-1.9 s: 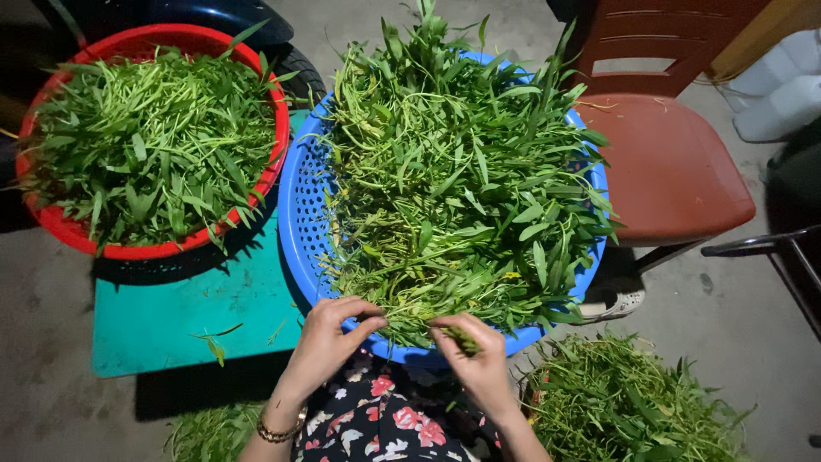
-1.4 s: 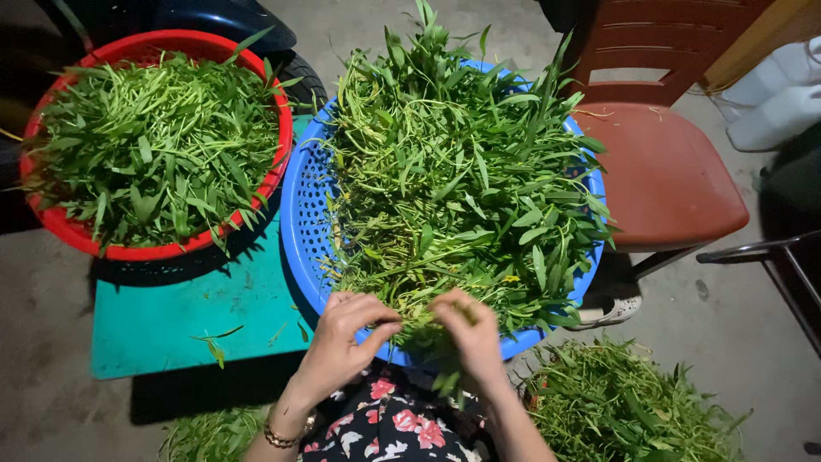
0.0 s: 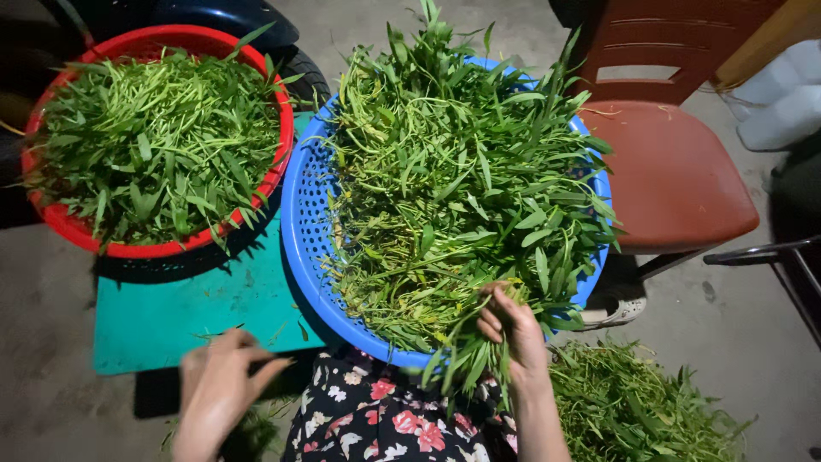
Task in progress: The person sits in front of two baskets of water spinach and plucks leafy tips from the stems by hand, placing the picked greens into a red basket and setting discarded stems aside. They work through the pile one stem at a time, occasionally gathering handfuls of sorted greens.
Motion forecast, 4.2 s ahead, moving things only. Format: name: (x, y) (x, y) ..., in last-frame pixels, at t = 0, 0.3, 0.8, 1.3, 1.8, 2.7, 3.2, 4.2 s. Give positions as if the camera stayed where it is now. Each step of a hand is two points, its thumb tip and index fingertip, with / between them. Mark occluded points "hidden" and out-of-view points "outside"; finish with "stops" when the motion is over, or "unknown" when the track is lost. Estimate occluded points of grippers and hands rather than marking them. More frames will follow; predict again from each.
bunch of water spinach tips: (480, 349) (483, 353) (484, 352) (479, 349) (537, 324) (482, 330) (484, 333) (467, 338)
left hand: (277, 364)/(270, 352) (307, 326)/(299, 309) (374, 286)/(367, 277) (392, 302)/(388, 295) (364, 276)/(362, 261) (449, 302)/(447, 293) (400, 294)/(408, 283) (433, 302)/(429, 299)
right hand: (502, 291)/(489, 291) (495, 291)/(485, 293) (483, 300)/(481, 302) (431, 332)/(415, 290) (568, 269)/(559, 264) (490, 276)/(489, 278) (507, 267)/(502, 267) (470, 283)/(465, 277)

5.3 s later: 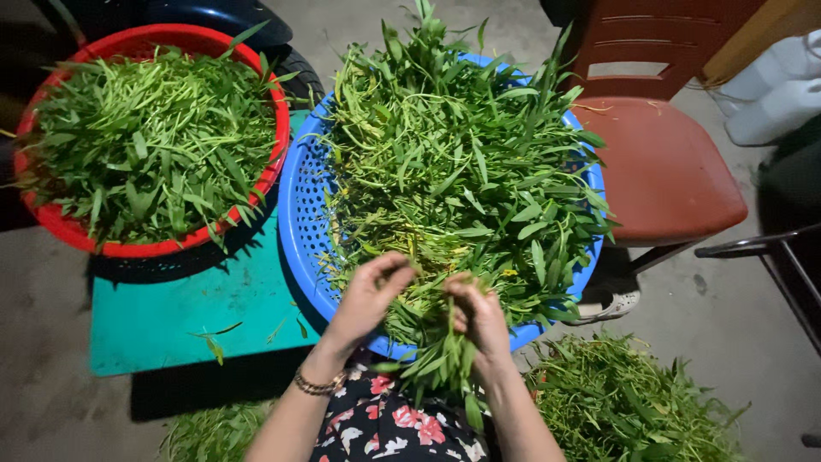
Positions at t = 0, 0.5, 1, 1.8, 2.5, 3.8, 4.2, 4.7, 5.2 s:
bunch of water spinach tips: (450, 349) (508, 335) (508, 329) (471, 323) (457, 331) (487, 307) (432, 283) (384, 250) (121, 71)
left hand: (414, 275)/(416, 271) (257, 350)/(256, 334) (372, 294)/(371, 287) (387, 292)/(384, 286) (439, 286)/(439, 285) (306, 353)/(300, 342) (303, 350)/(299, 315) (389, 263)/(378, 228) (124, 100)/(109, 61)
right hand: (457, 285)/(453, 284) (515, 279)/(506, 285) (496, 293)/(499, 293) (463, 271)/(462, 267) (472, 276)/(464, 272) (506, 243)/(497, 246) (455, 229)/(441, 223) (441, 212)/(398, 198) (427, 210)/(398, 204)

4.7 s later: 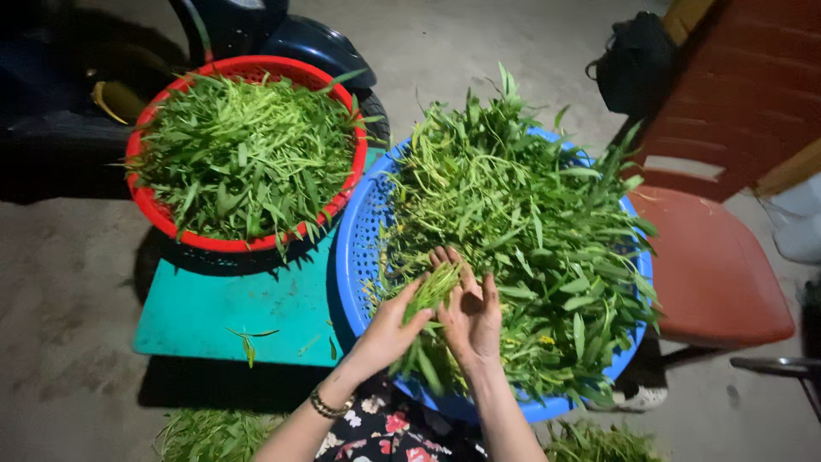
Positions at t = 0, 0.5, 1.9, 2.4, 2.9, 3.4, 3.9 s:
bunch of water spinach tips: (428, 298) (251, 103) hidden hidden hidden hidden hidden
leafy water spinach stem: hidden hidden hidden (492, 340) (458, 353) (458, 358) (454, 367)
left hand: (431, 312)/(425, 275) (246, 126)/(244, 94) (447, 355)/(448, 347) (438, 351)/(439, 344) (450, 353)/(449, 343) (453, 358)/(450, 338) (437, 349)/(436, 338)
right hand: (491, 275)/(451, 252) (475, 268)/(447, 256) (552, 388)/(546, 391) (533, 390)/(530, 411) (474, 366)/(465, 338) (468, 366)/(469, 350) (475, 368)/(473, 356)

